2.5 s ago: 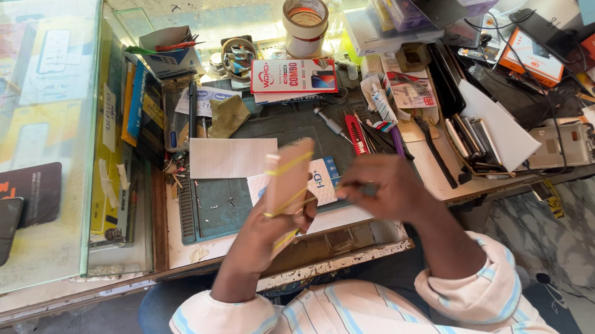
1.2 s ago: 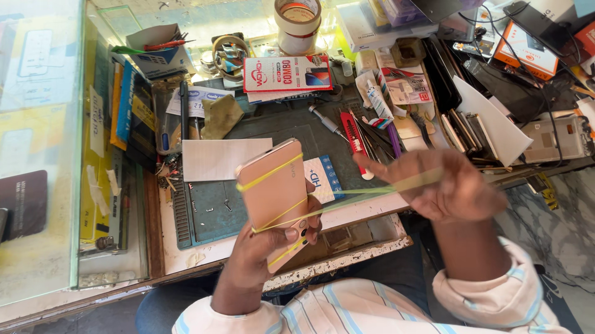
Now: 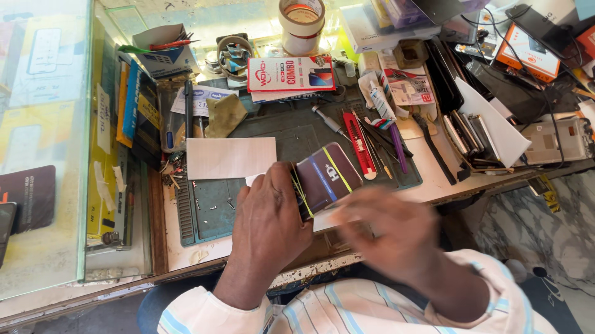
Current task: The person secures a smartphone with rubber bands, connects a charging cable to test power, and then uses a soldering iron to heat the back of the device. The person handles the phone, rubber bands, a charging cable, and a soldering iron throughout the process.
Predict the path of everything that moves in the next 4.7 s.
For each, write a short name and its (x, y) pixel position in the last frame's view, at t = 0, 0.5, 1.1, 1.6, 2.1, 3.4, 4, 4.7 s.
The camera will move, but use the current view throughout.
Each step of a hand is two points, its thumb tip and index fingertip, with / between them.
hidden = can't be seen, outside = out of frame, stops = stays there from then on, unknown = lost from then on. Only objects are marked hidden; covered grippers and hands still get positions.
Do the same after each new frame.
rose-gold smartphone with black screen: (316, 183) (321, 200) (312, 220) (310, 226) (309, 230) (307, 221) (309, 210) (303, 211)
yellow rubber band: (303, 191) (312, 202) (309, 220) (313, 229) (313, 233) (307, 224) (309, 213) (309, 211)
left hand: (300, 213)/(290, 173) (308, 228)/(305, 169) (251, 185)/(267, 171) (257, 191)/(268, 176) (254, 200)/(265, 184) (255, 179)/(269, 167) (252, 164)/(280, 156) (295, 210)/(272, 149)
right hand: (332, 219)/(341, 208) (346, 181)/(329, 186) (342, 230)/(328, 191) (345, 224)/(336, 204) (342, 234)/(328, 211) (335, 235)/(325, 193) (340, 216)/(326, 184) (337, 216)/(309, 189)

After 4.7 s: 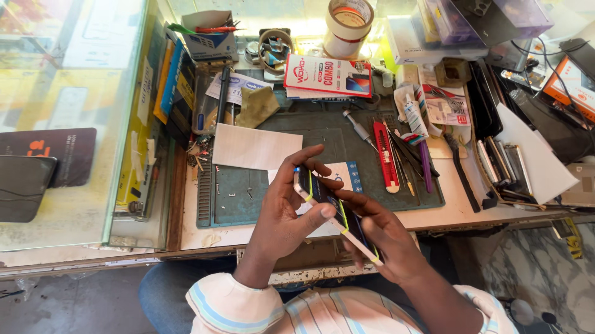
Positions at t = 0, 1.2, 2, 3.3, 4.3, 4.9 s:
left hand: (335, 209)/(319, 148) (283, 181)/(325, 161) (297, 189)/(321, 155) (271, 189)/(313, 162) (316, 197)/(322, 163) (326, 215)/(336, 171)
right hand: (369, 224)/(340, 194) (334, 260)/(336, 197) (331, 259)/(334, 196) (324, 249)/(356, 188) (324, 248)/(355, 185) (327, 249)/(363, 193)

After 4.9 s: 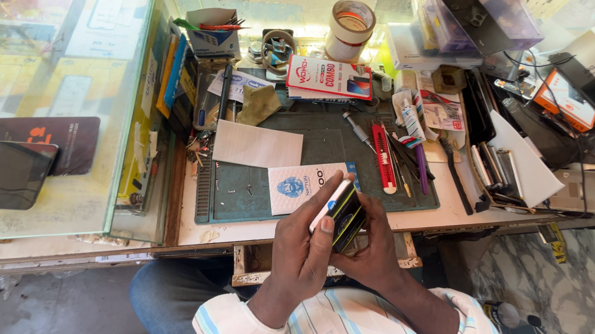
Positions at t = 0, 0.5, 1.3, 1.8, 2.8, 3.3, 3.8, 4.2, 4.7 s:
rose-gold smartphone with black screen: (341, 215) (349, 221) (347, 217) (348, 218) (310, 204) (300, 195) (305, 204) (303, 208) (303, 212)
yellow rubber band: (347, 223) (356, 224) (354, 221) (355, 222) (315, 208) (306, 198) (313, 207) (312, 208) (313, 213)
left hand: (326, 216)/(336, 173) (346, 233)/(356, 184) (332, 228)/(354, 184) (337, 229)/(353, 186) (276, 164)/(302, 145) (295, 176)/(298, 153) (307, 189)/(307, 162) (307, 192)/(308, 164) (311, 197)/(310, 167)
right hand: (323, 251)/(360, 196) (325, 245)/(355, 198) (324, 244)/(365, 199) (326, 242)/(365, 199) (344, 245)/(336, 191) (376, 202)/(371, 186) (444, 155)/(446, 142) (455, 146)/(449, 137) (459, 134)/(464, 129)

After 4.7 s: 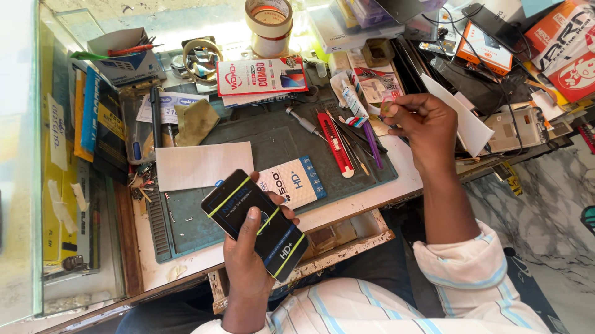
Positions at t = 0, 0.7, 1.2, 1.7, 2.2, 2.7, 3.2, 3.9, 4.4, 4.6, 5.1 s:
rose-gold smartphone with black screen: (255, 225) (266, 257) (278, 264) (245, 246) (228, 223) (245, 199) (184, 172) (220, 171) (220, 178) (227, 179) (222, 187)
yellow rubber band: (265, 224) (278, 262) (292, 270) (256, 245) (240, 218) (257, 196) (194, 173) (226, 168) (226, 176) (233, 177) (225, 189)
pink rubber band: (393, 100) (294, 202) (314, 156) (266, 241) (236, 227) (240, 196) (257, 195) (296, 196) (269, 216) (284, 208) (290, 216)
left hand: (256, 210)/(253, 176) (260, 243)/(291, 225) (281, 258)/(301, 238) (221, 225)/(268, 218) (202, 214)/(242, 192) (235, 186)/(241, 161) (163, 153)/(188, 135) (207, 150)/(221, 133) (200, 153)/(223, 139) (209, 155)/(232, 143) (184, 174)/(217, 148)
right hand: (392, 107)/(395, 101) (306, 189)/(308, 178) (317, 189)/(298, 120) (307, 287)/(295, 277) (292, 245)/(276, 227) (294, 228)/(285, 221) (347, 224)/(342, 230) (382, 257)/(363, 224) (346, 320)/(303, 263) (351, 300)/(312, 255) (434, 213)/(357, 190)

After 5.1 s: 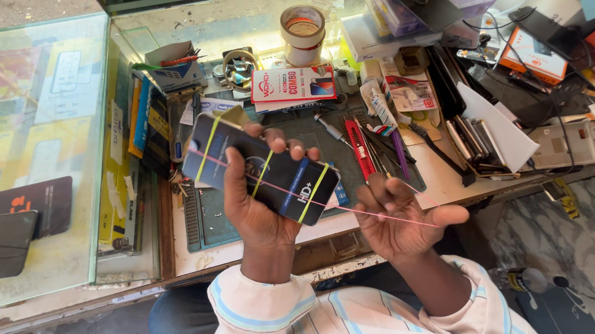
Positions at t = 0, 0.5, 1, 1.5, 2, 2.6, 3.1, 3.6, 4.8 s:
rose-gold smartphone with black screen: (260, 170) (302, 196) (317, 237) (325, 246) (336, 252) (311, 243) (340, 261) (310, 248) (244, 222)
yellow rubber band: (263, 172) (324, 206) (322, 239) (326, 250) (336, 255) (313, 240) (333, 265) (310, 245) (252, 230)
pink rubber band: (321, 203) (330, 228) (349, 251) (325, 247) (356, 251) (342, 242) (365, 243) (335, 245) (302, 252)
left hand: (229, 155)/(258, 133) (315, 196)/(336, 182) (337, 242)/(353, 228) (343, 255)/(354, 243) (351, 266)/(354, 256) (329, 248)/(336, 237) (353, 274)/(352, 264) (327, 257)/(335, 250) (231, 218)/(258, 209)
right hand: (469, 213)/(389, 184) (394, 224)/(345, 206) (366, 257)/(355, 241) (367, 268)/(330, 244) (361, 273)/(329, 238) (343, 254)/(320, 225) (355, 270)/(333, 235) (337, 260)/(323, 240) (398, 231)/(318, 227)

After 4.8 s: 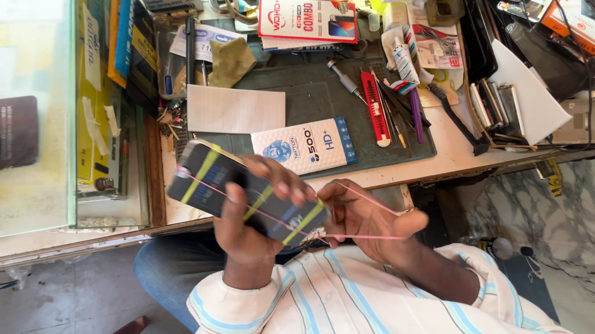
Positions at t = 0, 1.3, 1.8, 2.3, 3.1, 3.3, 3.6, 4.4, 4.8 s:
rose-gold smartphone with black screen: (248, 194) (322, 236) (306, 232) (345, 243) (356, 265) (343, 257) (333, 230) (291, 185) (269, 166)
yellow rubber band: (258, 203) (323, 235) (307, 228) (344, 242) (335, 269) (336, 260) (335, 228) (300, 194) (269, 166)
pink rubber band: (311, 232) (336, 244) (332, 245) (359, 238) (352, 262) (346, 247) (339, 225) (293, 184) (274, 161)
left hand: (233, 188)/(266, 179) (346, 258)/(353, 241) (330, 255)/(341, 239) (364, 268)/(371, 237) (373, 307)/(383, 259) (364, 288)/(365, 262) (334, 242)/(341, 217) (271, 175)/(316, 152) (225, 151)/(265, 128)
right hand: (425, 219)/(327, 201) (375, 270)/(329, 219) (366, 244)/(332, 216) (367, 269)/(337, 217) (343, 288)/(331, 256) (354, 265)/(350, 235) (340, 229)/(338, 204) (330, 173)/(339, 132) (325, 232)/(340, 182)

